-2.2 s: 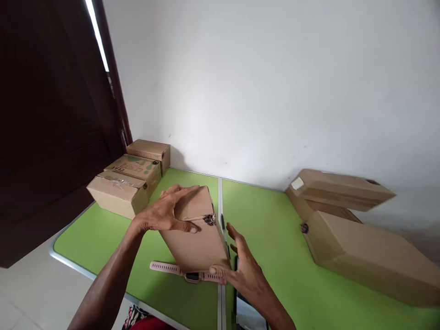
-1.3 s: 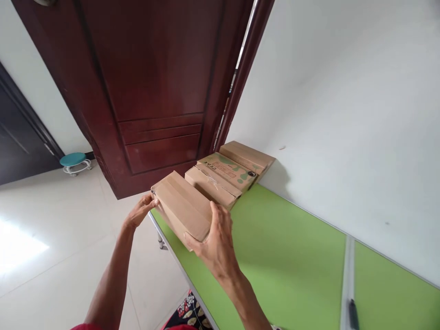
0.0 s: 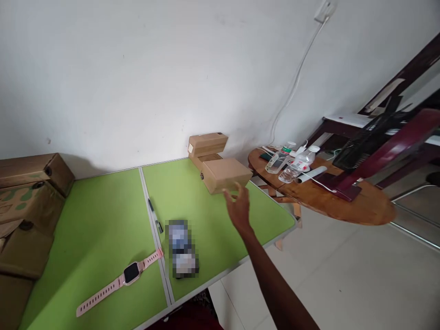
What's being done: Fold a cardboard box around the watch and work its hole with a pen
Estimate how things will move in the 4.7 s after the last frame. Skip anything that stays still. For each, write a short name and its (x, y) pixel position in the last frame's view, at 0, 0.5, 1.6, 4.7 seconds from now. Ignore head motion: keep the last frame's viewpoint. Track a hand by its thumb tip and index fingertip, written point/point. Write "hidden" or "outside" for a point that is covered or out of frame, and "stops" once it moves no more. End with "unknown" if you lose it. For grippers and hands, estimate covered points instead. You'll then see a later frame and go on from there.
brown cardboard box with corner hole: (225, 174) (225, 174) (221, 182) (178, 250)
right hand: (222, 186)/(229, 178) (251, 167)/(254, 166) (266, 182)/(235, 178) (213, 234)/(202, 240)

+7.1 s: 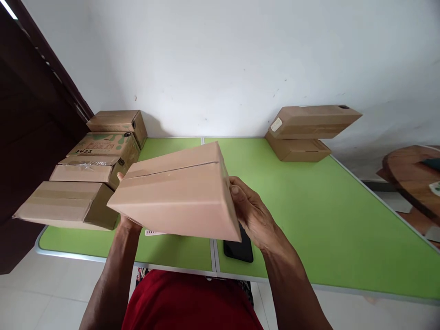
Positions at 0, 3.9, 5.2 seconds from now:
brown cardboard box with corner hole: (179, 194) (181, 201) (194, 189)
left hand: (116, 172)/(139, 171) (173, 195)/(157, 188) (180, 179)/(182, 187)
right hand: (228, 183)/(213, 186) (191, 179)/(191, 167) (193, 182)/(196, 168)

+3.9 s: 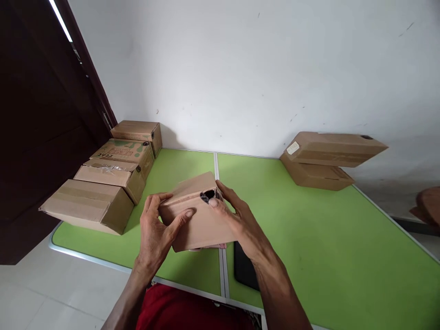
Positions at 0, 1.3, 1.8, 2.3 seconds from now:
brown cardboard box with corner hole: (197, 214) (210, 204) (212, 202) (194, 192)
left hand: (191, 207)/(173, 198) (198, 192)/(197, 200) (222, 238)/(202, 170) (192, 216)/(176, 166)
right hand: (211, 194)/(208, 181) (212, 197)/(213, 183) (220, 176)/(214, 195) (234, 203)/(233, 198)

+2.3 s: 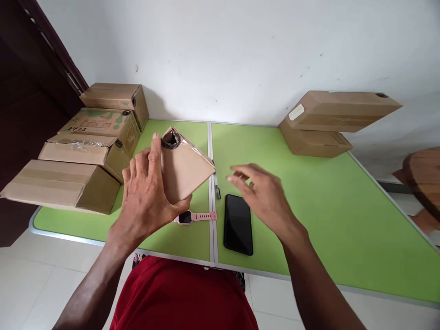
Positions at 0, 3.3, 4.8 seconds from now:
brown cardboard box with corner hole: (181, 167) (188, 178) (200, 180)
black and clear pen: (216, 185) (249, 166) (273, 175)
left hand: (180, 194)/(156, 136) (178, 212)/(173, 151) (191, 211)/(189, 153)
right hand: (227, 176)/(226, 171) (215, 178)/(218, 159) (225, 164)/(223, 164)

